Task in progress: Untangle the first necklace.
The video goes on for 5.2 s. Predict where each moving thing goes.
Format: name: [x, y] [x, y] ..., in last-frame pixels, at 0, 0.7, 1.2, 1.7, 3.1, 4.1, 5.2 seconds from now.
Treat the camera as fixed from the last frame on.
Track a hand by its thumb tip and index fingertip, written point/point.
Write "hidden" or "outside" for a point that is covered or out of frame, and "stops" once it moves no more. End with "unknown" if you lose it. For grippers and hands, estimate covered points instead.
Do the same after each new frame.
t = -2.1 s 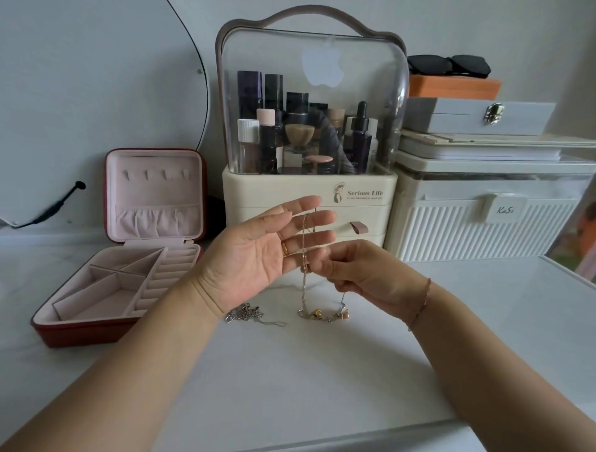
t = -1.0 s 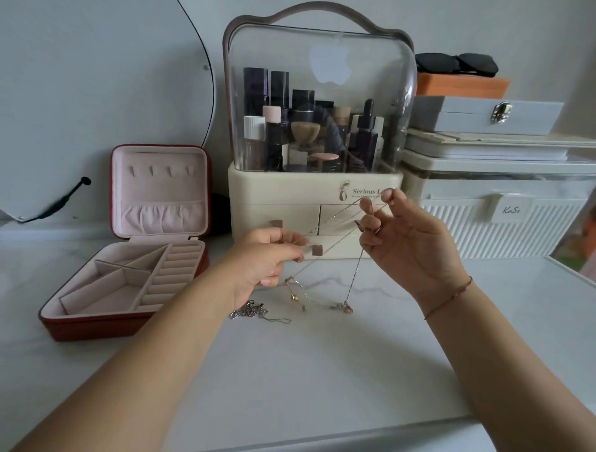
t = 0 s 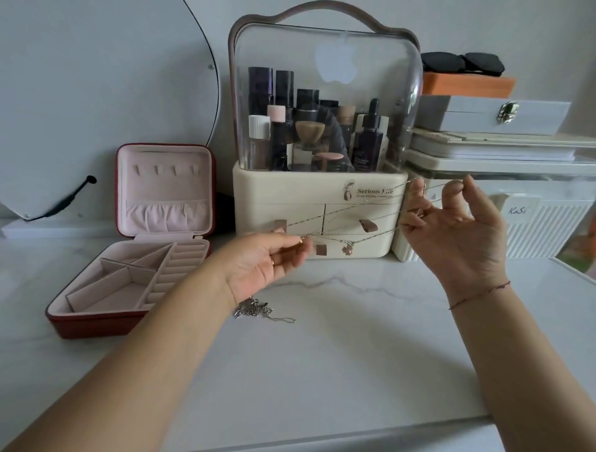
gold necklace with gold bead: [359, 228] [356, 225] [360, 225] [323, 267] [330, 268] [354, 261] [384, 261]
silver necklace with rose-gold pendant: [354, 239] [352, 235] [355, 236] [329, 280] [299, 287] [315, 270] [296, 271]
left hand: [300, 241]/[296, 235] [299, 224]/[284, 221] [308, 236]/[269, 228] [299, 229]/[278, 226] [296, 199]/[318, 232] [304, 195]/[294, 208] [251, 205]/[256, 199]
right hand: [460, 176]/[454, 190] [451, 184]/[451, 196] [452, 186]/[453, 197] [341, 245]/[344, 252] [355, 219]/[361, 227] [415, 194]/[384, 175] [478, 190]/[472, 181]

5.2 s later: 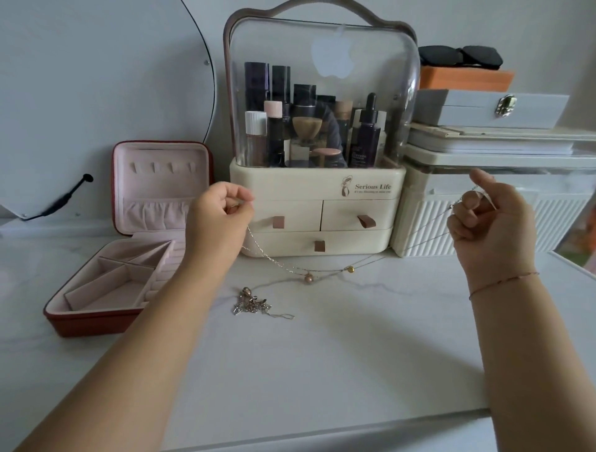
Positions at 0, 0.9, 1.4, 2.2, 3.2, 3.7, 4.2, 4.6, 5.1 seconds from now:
gold necklace with gold bead: [382, 256] [384, 260] [399, 214] [448, 209] [396, 202] [460, 200] [408, 291] [401, 312] [409, 334]
silver necklace with rose-gold pendant: [293, 267] [313, 279] [338, 282] [338, 282] [338, 282] [338, 282] [338, 282] [338, 282] hidden
left hand: [249, 202]/[253, 196] [318, 259]/[317, 260] [367, 221]/[371, 221] [380, 192]/[389, 215] [391, 105]/[394, 102] [416, 90]/[420, 93] [343, 200]/[347, 204] [355, 226]/[357, 230] [350, 260]/[352, 256]
right hand: [475, 184]/[470, 175] [380, 211]/[376, 225] [392, 140]/[387, 157] [401, 113]/[400, 124] [395, 81]/[382, 101] [403, 311]/[394, 313] [402, 369]/[417, 367] [424, 375]/[428, 375] [437, 379]/[424, 365]

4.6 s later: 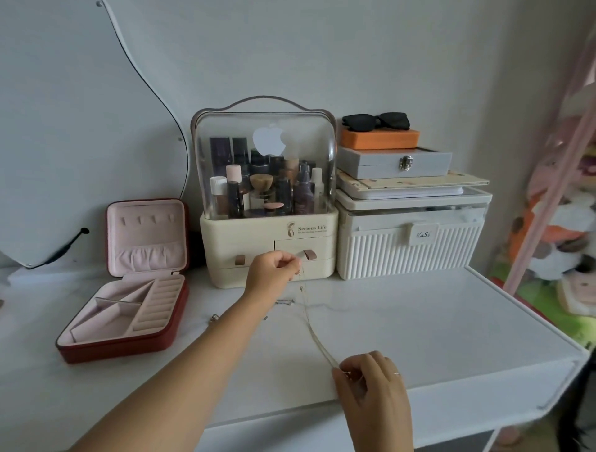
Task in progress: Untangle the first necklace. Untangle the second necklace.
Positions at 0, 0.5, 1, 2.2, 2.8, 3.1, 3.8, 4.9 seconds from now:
gold necklace with gold bead: [310, 325] [319, 341] [325, 340] hidden [325, 331] stops
silver necklace with rose-gold pendant: [283, 303] hidden hidden [260, 310] [283, 330] [290, 336] [307, 340] [313, 336]
tangled thin silver necklace: [214, 320] [214, 320] [214, 320] [214, 320] [214, 320] [214, 320] [214, 320] [204, 332]
left hand: [299, 260]/[300, 263] [297, 287]/[301, 283] [302, 298]/[302, 282] [243, 305]/[255, 289] [256, 299]/[263, 287] [260, 299]/[264, 284] [289, 302]/[283, 288] [212, 326]/[224, 308]
right hand: [338, 370]/[341, 370] [347, 373]/[340, 364] [349, 377]/[344, 375] [285, 311]/[263, 302] [308, 418]/[293, 383] [321, 424]/[305, 382] [327, 432]/[321, 378] [222, 328]/[226, 306]

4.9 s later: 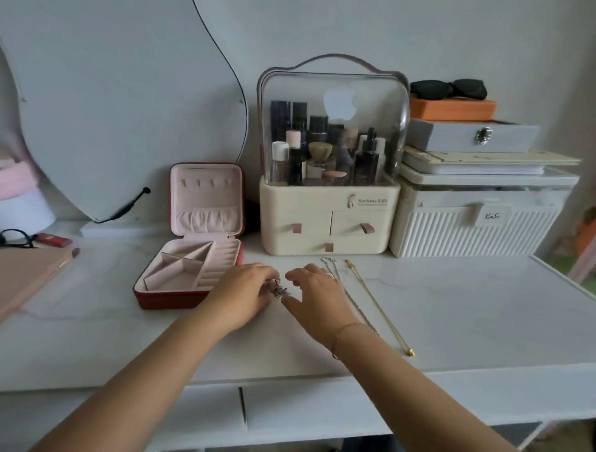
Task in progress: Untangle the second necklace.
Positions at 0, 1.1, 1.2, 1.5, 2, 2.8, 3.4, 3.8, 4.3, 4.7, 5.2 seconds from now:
tangled thin silver necklace: [278, 290] [283, 277] [283, 263] [281, 243] [293, 229] [292, 228] [290, 232] stops
left hand: [270, 288]/[280, 273] [282, 262]/[285, 267] [283, 249]/[288, 255] [292, 226]/[298, 231] [298, 226]/[295, 242] [294, 222]/[287, 239] [304, 240]/[287, 244] [313, 242]/[309, 245] [307, 241]/[305, 242] [303, 244]/[305, 250] [301, 246]/[306, 252]
right hand: [282, 290]/[284, 270] [308, 264]/[302, 263] [308, 255]/[297, 254] [294, 235]/[296, 236] [309, 236]/[312, 236] [308, 225]/[310, 229] [307, 226]/[310, 230] [309, 225]/[309, 230] [307, 235]/[302, 234] [301, 243]/[301, 243] [309, 243]/[309, 244]

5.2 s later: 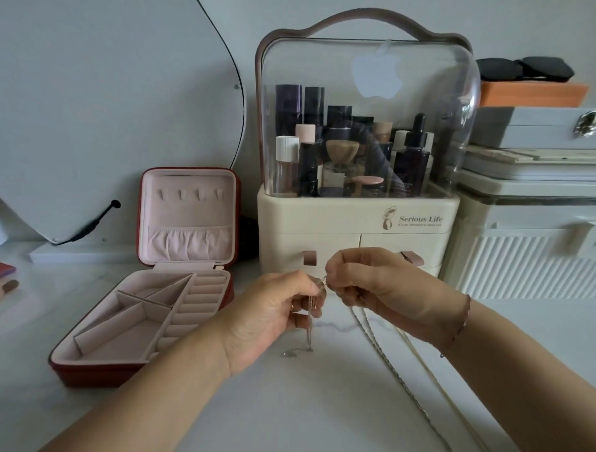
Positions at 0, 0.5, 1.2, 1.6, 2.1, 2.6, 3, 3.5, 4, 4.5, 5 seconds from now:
tangled thin silver necklace: [313, 308] [312, 308] [314, 303] [321, 292] [318, 293] [320, 285] [336, 287] [320, 271] [327, 269] [314, 275] [324, 295]
left hand: [319, 294]/[326, 301] [317, 292]/[328, 299] [312, 281]/[319, 288] [318, 289]/[328, 293] [316, 281]/[318, 285] [290, 269]/[292, 263] [302, 276]/[298, 279] [308, 255]/[310, 270] [291, 249]/[291, 266] [261, 220]/[258, 253] [314, 272]/[317, 281]
right hand: [331, 286]/[330, 287] [323, 277]/[330, 278] [326, 289]/[318, 288] [328, 265]/[323, 265] [328, 266]/[321, 262] [329, 278]/[324, 273] [333, 258]/[333, 258] [346, 239]/[348, 240] [354, 236]/[354, 238] [343, 276]/[334, 271] [338, 267]/[316, 255]

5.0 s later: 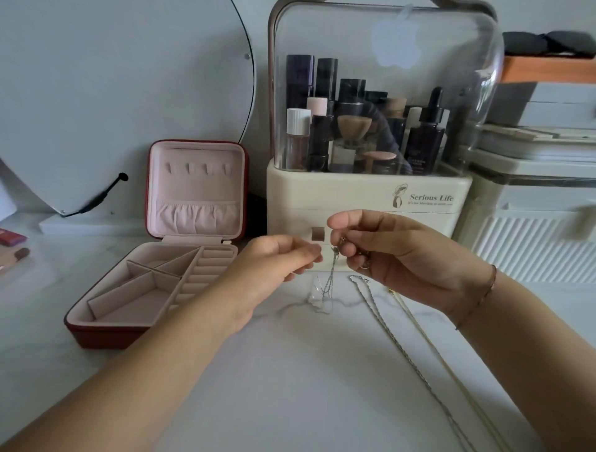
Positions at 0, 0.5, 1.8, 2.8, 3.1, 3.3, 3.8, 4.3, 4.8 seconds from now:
left hand: [322, 247]/[324, 256] [336, 258]/[342, 255] [328, 247]/[324, 246] [341, 267]/[346, 262] [331, 250]/[334, 255] [326, 246]/[332, 252] [326, 242]/[331, 252] [336, 245]/[338, 242] [323, 242]/[325, 243]
right hand: [348, 240]/[326, 228] [346, 239]/[333, 223] [329, 249]/[327, 253] [341, 232]/[332, 235] [336, 251]/[325, 246] [332, 256]/[328, 253] [335, 245]/[336, 248] [334, 239]/[334, 245] [329, 247]/[334, 250]

